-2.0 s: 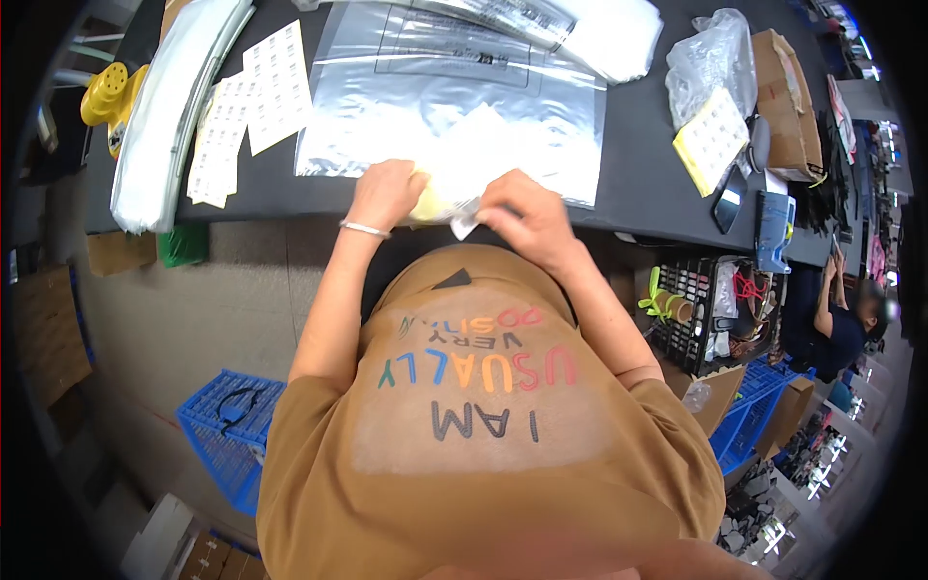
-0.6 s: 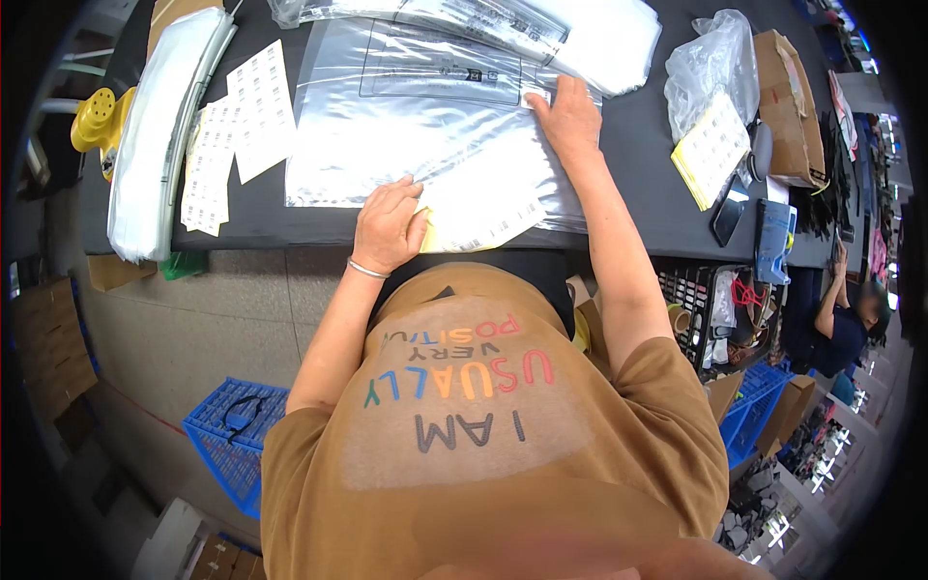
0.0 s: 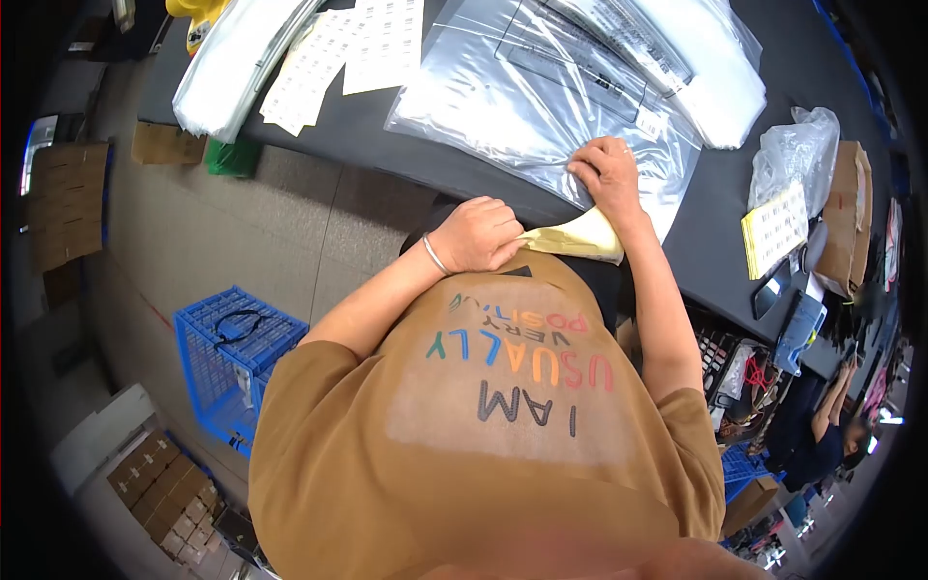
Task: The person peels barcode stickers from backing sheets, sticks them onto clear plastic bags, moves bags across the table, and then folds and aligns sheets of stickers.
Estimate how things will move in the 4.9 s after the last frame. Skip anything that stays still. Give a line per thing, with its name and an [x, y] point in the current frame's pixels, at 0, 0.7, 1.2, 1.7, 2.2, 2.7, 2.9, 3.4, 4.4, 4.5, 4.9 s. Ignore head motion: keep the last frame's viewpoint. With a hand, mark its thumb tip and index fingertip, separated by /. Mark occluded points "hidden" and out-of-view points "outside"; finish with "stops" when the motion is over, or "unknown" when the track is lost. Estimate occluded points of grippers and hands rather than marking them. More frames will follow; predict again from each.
yellow backing sheet with one row of barcode stickers: [577, 236] [572, 199] [572, 192] [571, 192] [554, 209] [576, 186] [579, 170] [591, 163] stops
clear plastic bag: [544, 104] [595, 35] [623, 19] [631, 6] [702, 93] stops
left hand: [520, 241]/[512, 237] [515, 187]/[506, 183] [514, 186]/[505, 185] [516, 184]/[509, 181] [524, 185]/[523, 172] [542, 200]/[547, 183] [542, 186]/[546, 179] [551, 193]/[553, 179] [548, 192]/[553, 179] stops
right hand: [573, 171]/[579, 160] [650, 76]/[652, 79] [697, 8]/[702, 12] [673, 27]/[673, 21] [568, 184]/[567, 164] [627, 171]/[626, 160] [613, 173]/[619, 158] [567, 190]/[573, 187] [565, 194]/[571, 191] stops

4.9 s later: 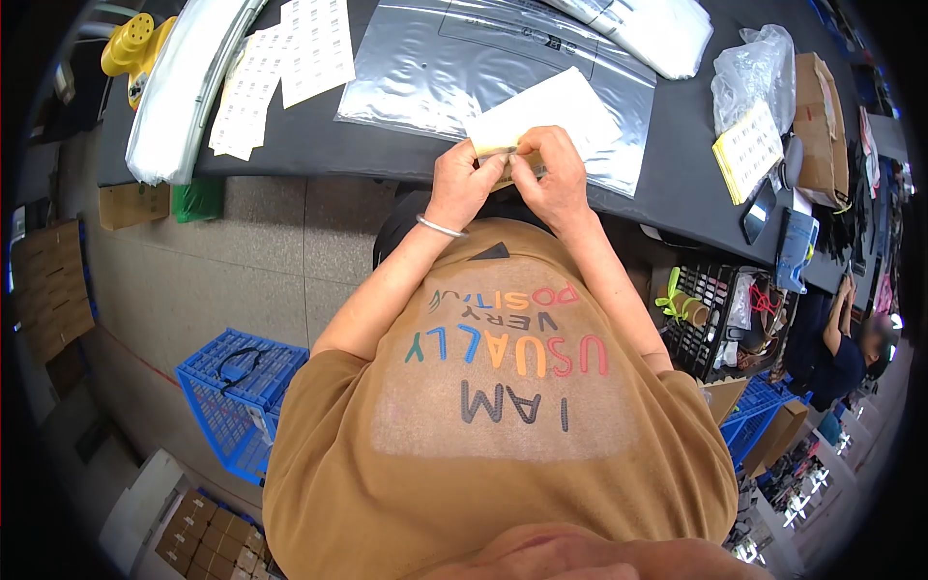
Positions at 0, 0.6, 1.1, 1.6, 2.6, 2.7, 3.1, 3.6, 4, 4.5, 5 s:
yellow backing sheet with one row of barcode stickers: [542, 117] [548, 121] [548, 128] [559, 133] [543, 125] [543, 124] [547, 132] [545, 131] [544, 138] [554, 164] [541, 139]
left hand: [501, 160]/[506, 146] [499, 153]/[505, 156] [495, 141]/[495, 154] [501, 147]/[491, 159] [496, 142]/[495, 155] [496, 142]/[497, 153] [501, 145]/[497, 152] [492, 145]/[498, 146] [487, 144]/[493, 146] [496, 152]/[480, 163] [476, 137]/[484, 148]
right hand: [521, 159]/[528, 149] [517, 156]/[525, 153] [515, 159]/[525, 154] [514, 160]/[522, 157] [516, 161]/[521, 157] [517, 160]/[523, 158] [516, 166]/[522, 167] [513, 164]/[517, 153] [507, 167]/[514, 164] [503, 182]/[511, 180] [507, 175]/[513, 157]

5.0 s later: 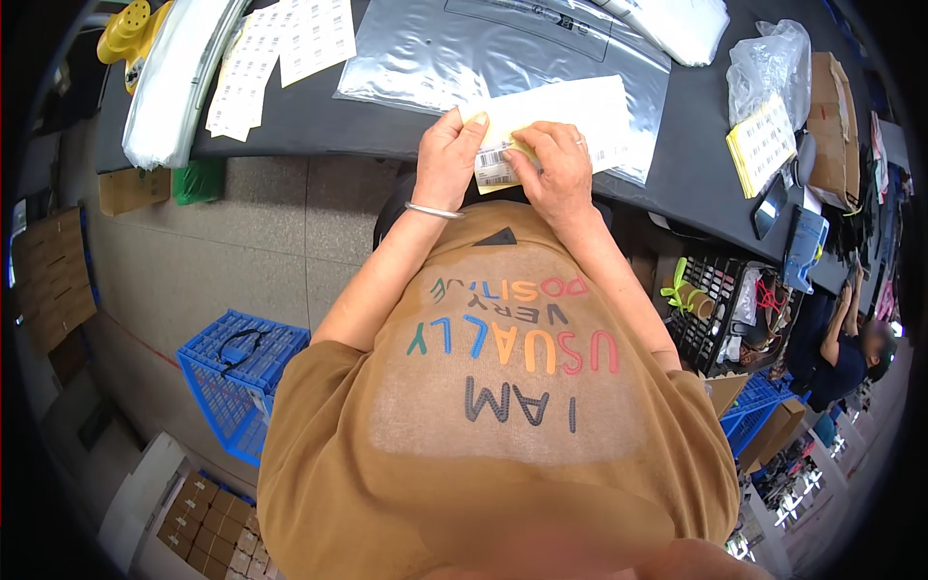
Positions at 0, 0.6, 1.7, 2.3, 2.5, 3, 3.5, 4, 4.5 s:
yellow backing sheet with one row of barcode stickers: [551, 120] [541, 111] [550, 117] [542, 120] [557, 128] [555, 161] stops
small white barcode sticker: hidden hidden hidden [495, 173] [492, 185] [623, 59] stops
left hand: [483, 116]/[491, 128] [503, 128]/[498, 123] [501, 134]/[489, 134] [491, 126]/[479, 125] [490, 128]/[481, 124] [480, 132]/[479, 124] [478, 134]/[477, 125] [478, 130]/[479, 122] [479, 126]/[478, 120]
right hand: [514, 156]/[521, 138] [514, 150]/[521, 146] [516, 159]/[524, 160] [508, 177]/[521, 165] [505, 177]/[513, 170] [630, 62]/[639, 68] [614, 61]/[629, 69] [620, 55]/[635, 66] [625, 54]/[645, 68]

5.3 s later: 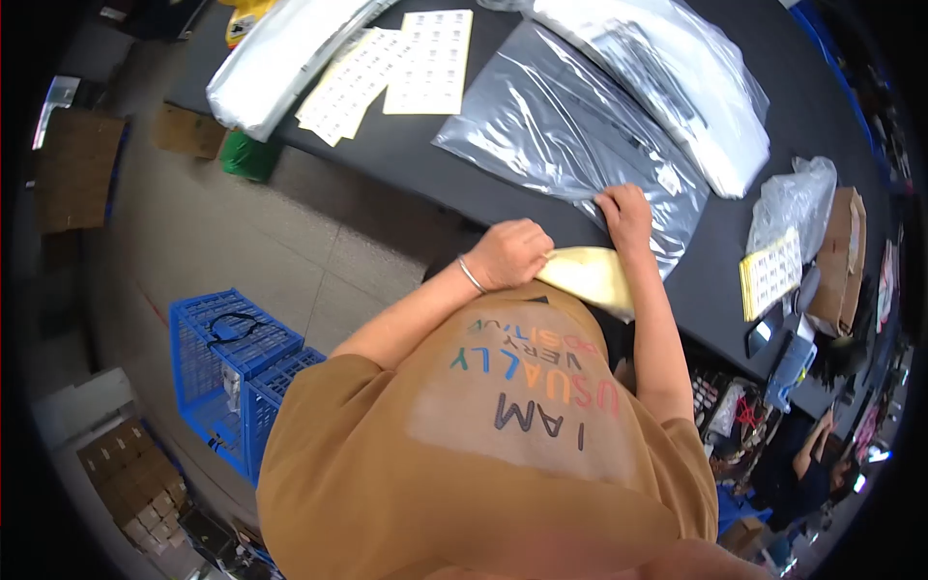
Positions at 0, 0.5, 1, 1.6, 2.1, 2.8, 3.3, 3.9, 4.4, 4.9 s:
yellow backing sheet with one row of barcode stickers: [587, 275] [592, 252] [585, 215] [585, 207] [577, 212] stops
clear plastic bag: [573, 142] [597, 114] [653, 70] [693, 114] [664, 68] stops
left hand: [545, 257]/[545, 253] [534, 218]/[535, 212] [529, 196]/[517, 196] [523, 193]/[526, 186] stops
right hand: [600, 199]/[606, 197] [643, 164]/[640, 180] [713, 57]/[719, 70] [733, 85]/[735, 79] [770, 427]/[803, 445] outside unknown

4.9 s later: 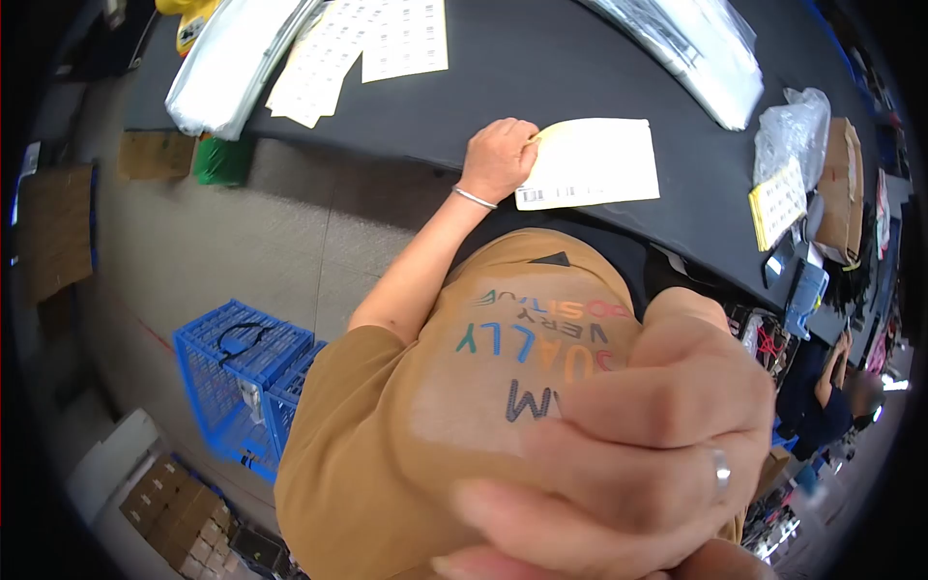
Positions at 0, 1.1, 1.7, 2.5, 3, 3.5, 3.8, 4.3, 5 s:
yellow backing sheet with one row of barcode stickers: [590, 162] [544, 94] [508, 38] [428, 43] [425, 47] [446, 46] [540, 83] stops
full sheet of barcode stickers: [405, 32] [405, 32] [405, 32] [405, 32] [405, 32] [405, 32] [405, 32] [405, 47] [461, 50]
left hand: [534, 142]/[533, 139] [484, 80]/[466, 60] [440, 129]/[419, 93] [407, 127]/[397, 105] [408, 116]/[394, 103] [421, 78]/[424, 85] [490, 134]/[484, 125] [484, 127]/[472, 120] [495, 138]/[491, 130]
right hand: [480, 576]/[519, 513] [570, 165]/[557, 135] [536, 108]/[525, 79] [508, 118]/[514, 95] [568, 141]/[565, 127] stops

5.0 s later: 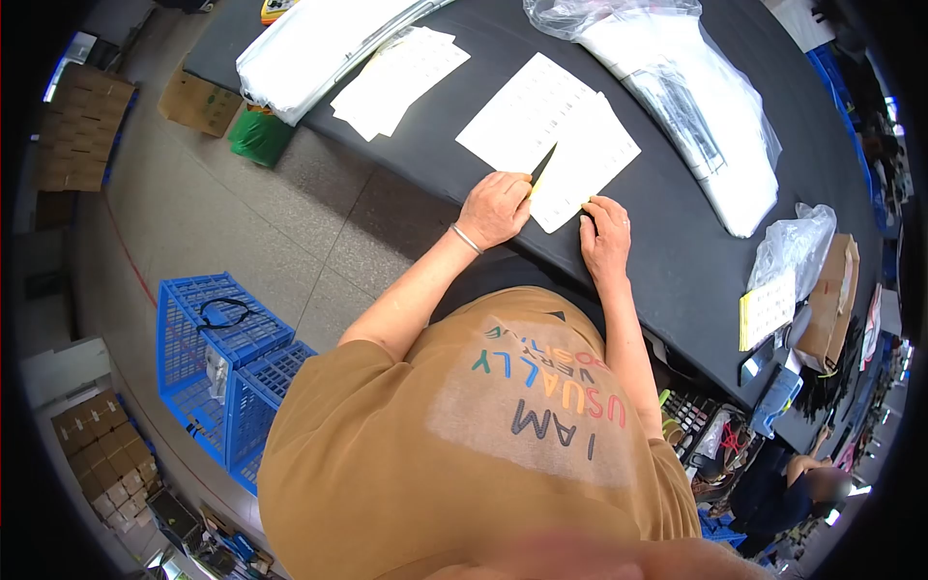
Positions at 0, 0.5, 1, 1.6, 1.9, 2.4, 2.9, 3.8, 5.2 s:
yellow backing sheet with one row of barcode stickers: [584, 162] [577, 161] [607, 190] [579, 158] [575, 162] stops
left hand: [529, 200]/[528, 192] [454, 145]/[445, 126] [403, 134]/[379, 113] [509, 198]/[516, 172] [508, 195]/[511, 164] [518, 196]/[516, 167] [512, 196]/[515, 170] stops
right hand: [590, 220]/[591, 209] [590, 218]/[589, 208] [593, 219]/[601, 198] [549, 189]/[562, 155] unknown

